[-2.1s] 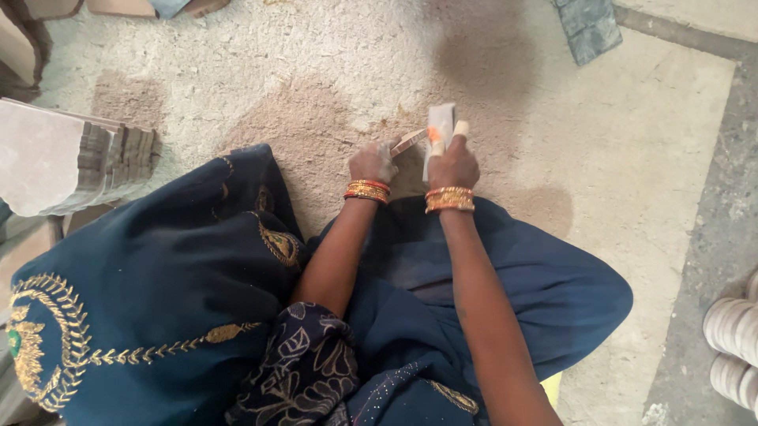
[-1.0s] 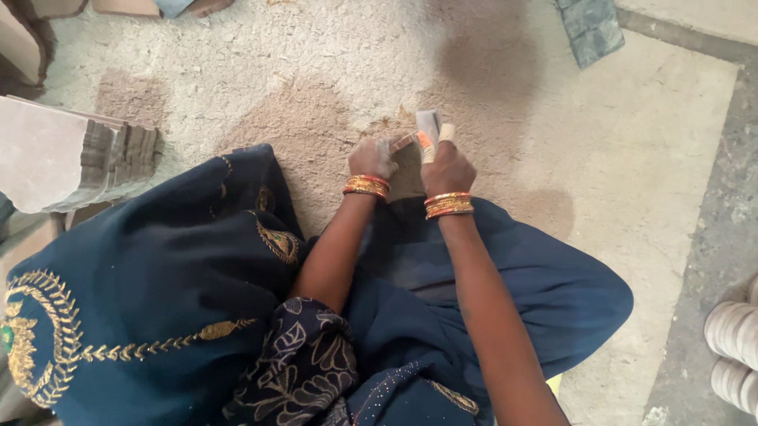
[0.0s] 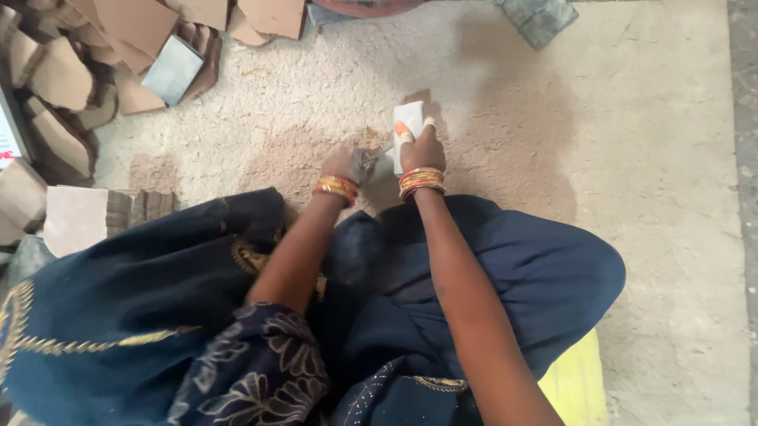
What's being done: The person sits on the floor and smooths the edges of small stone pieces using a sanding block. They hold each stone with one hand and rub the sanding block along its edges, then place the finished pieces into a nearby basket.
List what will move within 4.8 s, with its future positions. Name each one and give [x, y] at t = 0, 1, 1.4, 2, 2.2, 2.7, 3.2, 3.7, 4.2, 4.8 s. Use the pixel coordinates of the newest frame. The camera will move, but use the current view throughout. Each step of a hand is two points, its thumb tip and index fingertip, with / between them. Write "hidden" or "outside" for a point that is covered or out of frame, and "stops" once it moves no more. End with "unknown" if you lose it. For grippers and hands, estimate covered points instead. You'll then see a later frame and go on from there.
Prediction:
grey rectangular sanding block: [407, 133] [379, 152] [367, 145] [367, 130] [380, 167] [364, 136] [388, 184] [423, 167] [450, 160] [454, 139]
flat pinkish-brown stone piece: [372, 159] [328, 136] [352, 148] [358, 153] [358, 147] [355, 155] [353, 151] [336, 152] [307, 138] [273, 115]
left hand: [363, 160]/[367, 154] [317, 150]/[323, 132] [342, 164]/[343, 158] [342, 168]/[349, 160] [341, 166]/[345, 159] [340, 163]/[352, 156] [335, 164]/[348, 158] [334, 163]/[339, 146] [302, 149]/[307, 137] [264, 128]/[262, 119]
right hand: [399, 124]/[423, 128] [366, 135]/[375, 138] [348, 133]/[374, 135] [346, 122]/[379, 120] [361, 153]/[391, 146] [352, 131]/[378, 121] [382, 179]/[403, 171] [408, 151]/[427, 153] [444, 142]/[447, 154] [450, 120]/[448, 125]

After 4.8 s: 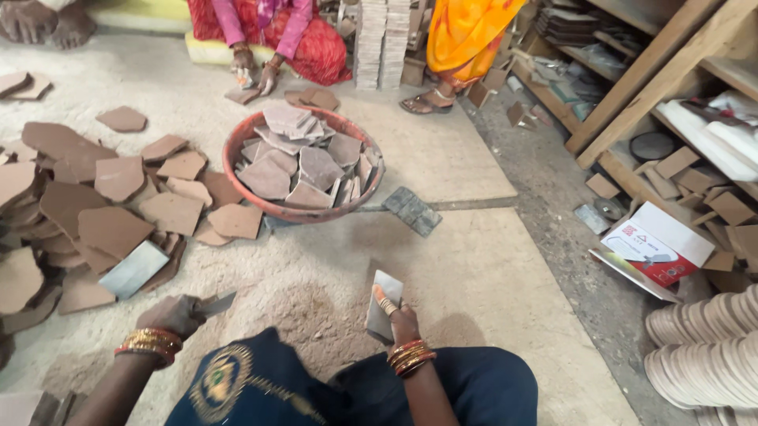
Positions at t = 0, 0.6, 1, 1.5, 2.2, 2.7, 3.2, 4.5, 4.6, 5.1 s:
grey rectangular sanding block: [384, 303] [409, 291] [403, 296] [409, 297] [384, 294] [350, 310] [353, 300] [362, 332] [367, 331] [354, 310]
flat pinkish-brown stone piece: [216, 305] [330, 275] [319, 294] [304, 318] [339, 282] [331, 327] [335, 322] [338, 327] [342, 326] [344, 334]
left hand: [205, 319]/[203, 311] [338, 266]/[332, 256] [311, 300]/[301, 291] [324, 307]/[314, 300] [329, 292]/[325, 290] [326, 344]/[317, 331] [334, 345]/[327, 334] [335, 345]/[329, 339] [335, 345]/[330, 338] [335, 347]/[334, 342]
right hand: [379, 289]/[376, 293] [405, 278]/[402, 284] [405, 280]/[398, 286] [407, 285]/[401, 291] [372, 292]/[385, 286] [363, 325]/[353, 296] [359, 314]/[350, 292] [367, 342]/[372, 324] [362, 330]/[374, 314] [359, 326]/[369, 312]

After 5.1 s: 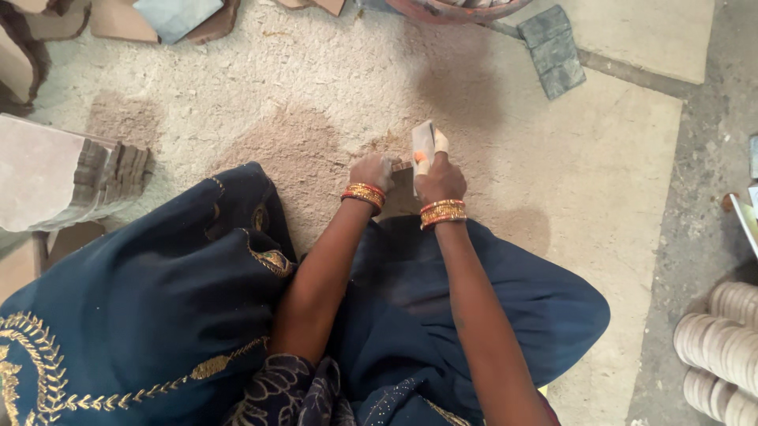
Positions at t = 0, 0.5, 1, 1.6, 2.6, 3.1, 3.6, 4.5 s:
grey rectangular sanding block: [423, 149] [421, 146] [429, 184] [417, 151] [414, 172] [418, 179] [412, 166] [416, 168]
left hand: [387, 176]/[388, 170] [388, 173]/[402, 163] [387, 172]/[387, 165] stops
right hand: [422, 168]/[437, 157] [421, 158]/[436, 151] [423, 180]/[441, 183] [417, 172]/[424, 168] [418, 186]/[429, 176] [412, 173]/[433, 174] [415, 181]/[427, 169] [409, 165]/[431, 165]

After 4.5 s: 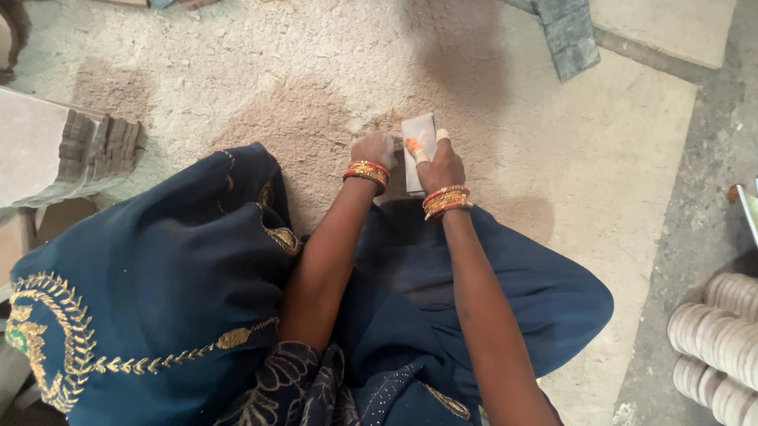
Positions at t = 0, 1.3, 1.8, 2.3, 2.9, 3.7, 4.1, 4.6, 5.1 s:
grey rectangular sanding block: [419, 149] [420, 149] [433, 150] [434, 153] [413, 132] [417, 140] [414, 152] [423, 152] [412, 149]
left hand: [391, 155]/[391, 149] [394, 156]/[390, 149] [395, 159]/[391, 148] [394, 156]/[396, 146] [396, 137]/[391, 147] [397, 147]/[396, 148] [395, 143]/[391, 146] [395, 151]/[399, 146] [394, 144]/[389, 146]
right hand: [412, 146]/[435, 147] [423, 154]/[439, 148] [425, 142]/[451, 147] [427, 147]/[450, 146] [415, 138]/[431, 133] [416, 148]/[433, 144] [414, 160]/[430, 158] [417, 146]/[442, 144] [410, 148]/[431, 143]

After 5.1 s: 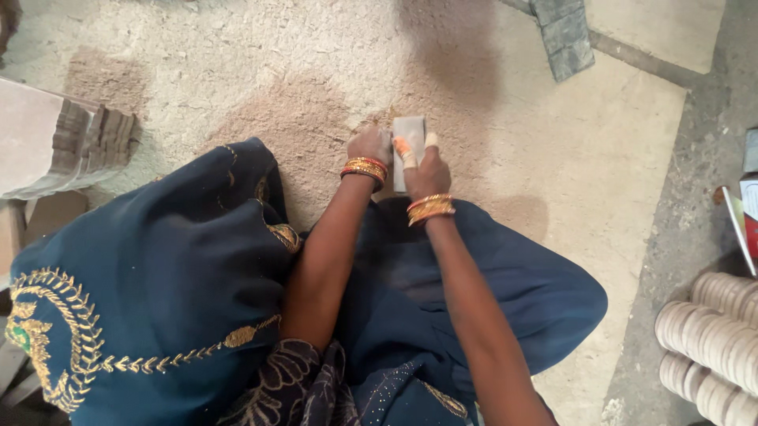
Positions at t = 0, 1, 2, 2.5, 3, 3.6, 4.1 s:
grey rectangular sanding block: [409, 148] [415, 150] [418, 147] [433, 151] [425, 132] [417, 143] [429, 149]
left hand: [390, 142]/[386, 144] [382, 159]/[395, 135] [394, 142]/[389, 148] [385, 136]/[380, 143] [390, 139]/[385, 148] [392, 141]/[386, 149] [385, 140]/[385, 146]
right hand: [407, 147]/[428, 142] [406, 137]/[427, 141] [417, 155]/[432, 160] [428, 136]/[438, 145] [422, 142]/[438, 145] [416, 154]/[432, 156] [426, 130]/[427, 136]

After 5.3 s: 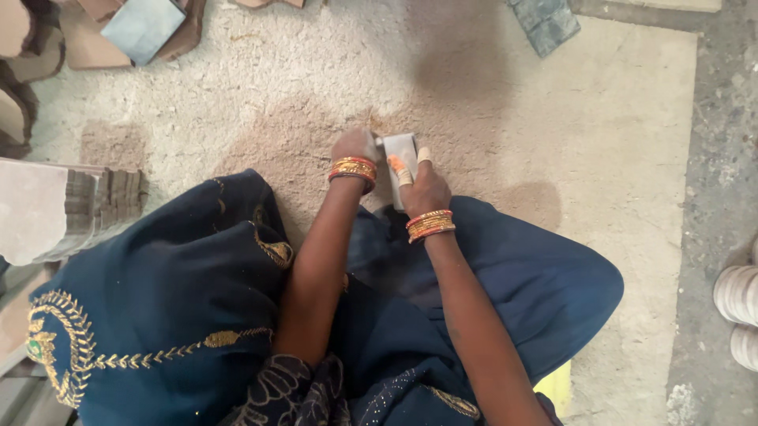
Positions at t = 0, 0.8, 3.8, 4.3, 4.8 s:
grey rectangular sanding block: [402, 164] [401, 149] [392, 148] stops
flat pinkish-brown stone piece: [378, 140] [376, 147] [355, 145] stops
right hand: [402, 166]/[424, 156] [395, 144]/[417, 145] [390, 146]/[410, 146] [392, 150]/[409, 147] [390, 143]/[409, 142]

